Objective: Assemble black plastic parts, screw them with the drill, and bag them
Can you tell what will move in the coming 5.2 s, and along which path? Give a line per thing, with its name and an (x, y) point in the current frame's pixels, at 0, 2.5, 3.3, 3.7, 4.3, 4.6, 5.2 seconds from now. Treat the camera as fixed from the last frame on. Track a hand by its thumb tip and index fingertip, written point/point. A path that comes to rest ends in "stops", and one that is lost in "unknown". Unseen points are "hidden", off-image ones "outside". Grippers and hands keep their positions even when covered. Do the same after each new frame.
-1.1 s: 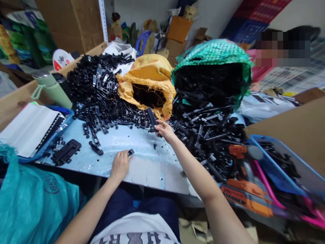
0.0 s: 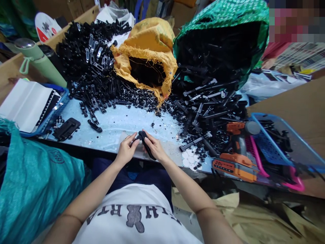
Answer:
short black plastic link: (137, 138) hidden (147, 148) (317, 147) hidden hidden hidden
flat black plastic bar: (147, 145) (166, 127) (166, 127) (166, 127) (162, 123) (155, 128) (153, 139)
short black plastic link: (94, 126) (94, 126) (94, 126) (94, 126) (94, 122) (120, 128) (140, 134)
right hand: (146, 140)/(143, 131) (157, 119)/(140, 119) (162, 144)/(165, 143) (309, 142)/(317, 147) (161, 126)/(166, 121) (154, 133)/(154, 126) (151, 133)/(150, 127)

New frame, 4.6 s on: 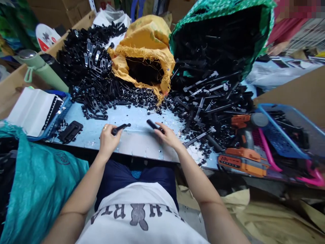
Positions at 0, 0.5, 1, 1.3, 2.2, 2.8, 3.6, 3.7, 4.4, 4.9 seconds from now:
flat black plastic bar: (155, 126) (154, 137) (157, 140) (155, 143) (149, 139) (134, 143) (134, 141) (134, 142) (131, 143) (141, 138)
short black plastic link: (120, 128) (139, 132) (147, 140) (146, 138) (143, 136) hidden hidden hidden hidden (135, 146)
long black plastic arm: (198, 138) (198, 138) (198, 138) (198, 138) (198, 138) (179, 145) (160, 151) (157, 154) (154, 146) (162, 143)
left hand: (120, 130)/(117, 130) (138, 136)/(137, 136) (148, 144)/(145, 146) (147, 138)/(145, 137) (142, 136)/(145, 128) (149, 142)/(149, 132) (147, 141)/(148, 133) (148, 148)/(148, 138) (147, 150)/(145, 140) (132, 107)/(132, 107)
right hand: (155, 131)/(154, 124) (151, 132)/(150, 125) (154, 134)/(152, 127) (154, 136)/(151, 128) (153, 141)/(152, 129) (175, 147)/(174, 140) (157, 156)/(158, 151) (154, 157)/(158, 153) (150, 148)/(154, 145) (160, 129)/(161, 127)

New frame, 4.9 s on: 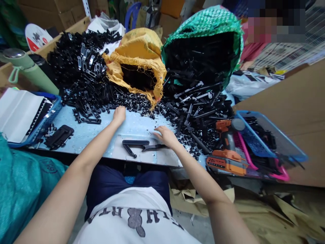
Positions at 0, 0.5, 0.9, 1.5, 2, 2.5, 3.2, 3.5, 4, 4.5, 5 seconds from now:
flat black plastic bar: (136, 142) (136, 142) (136, 142) (138, 143) (151, 180) (138, 145) (147, 153) (159, 169) (133, 121) (131, 120) (131, 120)
long black plastic arm: (155, 147) (155, 147) (155, 147) (153, 147) (168, 187) (152, 146) (160, 154) (169, 171) (135, 117) (131, 116) (131, 116)
short black plastic link: hidden hidden hidden hidden hidden hidden hidden hidden hidden (120, 110) (125, 118)
left hand: (126, 111)/(127, 111) (120, 139)/(120, 138) (120, 141)/(121, 138) (136, 149)/(138, 140) (144, 161)/(144, 164) (138, 135)/(133, 144) (147, 144)/(139, 148) (145, 165)/(155, 156) (130, 111)/(128, 109) (119, 114)/(118, 113) (128, 138)/(131, 138)
right hand: (154, 133)/(154, 131) (155, 126)/(153, 124) (150, 140)/(150, 139) (151, 151)/(150, 141) (169, 178)/(165, 168) (153, 137)/(158, 145) (163, 155)/(169, 151) (145, 147)/(142, 142) (143, 88)/(145, 86) (141, 90)/(144, 88) (153, 122)/(155, 118)

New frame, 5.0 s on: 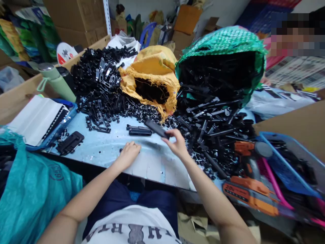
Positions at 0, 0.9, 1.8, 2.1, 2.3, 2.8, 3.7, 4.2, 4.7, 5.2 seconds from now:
flat black plastic bar: (157, 129) (156, 163) (165, 167) (197, 176) (186, 184) outside (166, 169) (159, 163) (162, 166) (156, 167)
short black plastic link: (135, 130) (146, 151) (144, 168) (148, 167) (161, 182) hidden hidden hidden hidden hidden
short black plastic link: (103, 129) (103, 129) (103, 129) (103, 129) (103, 129) (115, 133) (150, 161) (146, 158) (152, 158) (146, 156)
left hand: (136, 151)/(138, 151) (145, 153)/(148, 145) (146, 166)/(143, 174) (145, 172)/(138, 177) (154, 171)/(152, 169) (116, 137)/(117, 133) (145, 166)/(144, 162) (146, 160)/(148, 152) (151, 159)/(154, 150) (145, 157)/(148, 146)
right hand: (163, 137)/(166, 133) (152, 158)/(149, 144) (156, 173)/(153, 154) (182, 170)/(182, 161) (175, 184)/(178, 173) (284, 157)/(297, 162) (155, 162)/(159, 155) (154, 164)/(155, 152) (157, 162)/(155, 148) (157, 158)/(156, 146)

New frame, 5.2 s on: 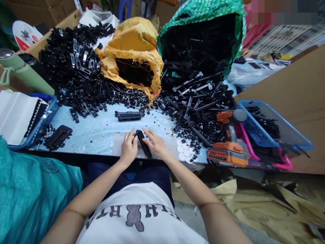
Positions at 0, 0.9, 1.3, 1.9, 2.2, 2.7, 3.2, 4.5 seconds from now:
flat black plastic bar: (144, 144) (132, 141) (132, 144) (140, 143) (140, 143) (140, 143) (134, 142) (135, 143)
short black plastic link: (135, 136) hidden hidden (131, 151) (131, 151) (131, 151) (128, 150) hidden
long black plastic arm: hidden (157, 147) (153, 148) (155, 147) (158, 150) (158, 150) (150, 149) (154, 154)
left hand: (136, 138)/(137, 128) (141, 143)/(143, 138) (146, 153)/(143, 140) (161, 125)/(161, 119) (161, 116)/(163, 116) (133, 127)/(135, 126) (119, 138)/(122, 140) (147, 153)/(147, 141)
right hand: (146, 138)/(144, 127) (161, 145)/(161, 141) (155, 151)/(159, 147) (157, 151)/(161, 147) (173, 138)/(174, 137) (169, 138)/(167, 136) (149, 144)/(148, 145) (148, 143)/(148, 145)

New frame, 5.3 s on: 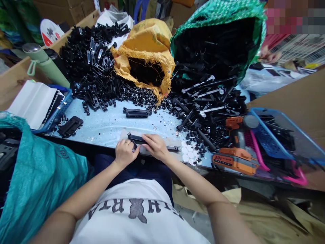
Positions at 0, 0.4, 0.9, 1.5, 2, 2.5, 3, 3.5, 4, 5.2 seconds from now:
flat black plastic bar: (139, 140) (135, 141) (144, 140) (161, 170) (136, 121) stops
long black plastic arm: (167, 148) (167, 148) (158, 148) (172, 168) (138, 117) (135, 118) stops
flat black plastic bar: hidden hidden hidden hidden hidden hidden (153, 87) (152, 134) (151, 133) (147, 139)
left hand: (140, 147)/(136, 147) (135, 146)/(133, 149) (149, 145)/(147, 140) (159, 162)/(160, 153) (144, 121)/(140, 110) (129, 85)/(123, 81) (128, 105)/(130, 100) (141, 137)/(143, 129) (144, 135)/(146, 127) (140, 133)/(142, 124)
right hand: (144, 146)/(141, 138) (132, 144)/(129, 135) (159, 151)/(167, 148) (167, 148)/(154, 140) (148, 87)/(147, 87) (141, 86)/(146, 84) (154, 95)/(154, 97) (150, 137)/(148, 129) (153, 139)/(151, 126) (155, 133)/(154, 124)

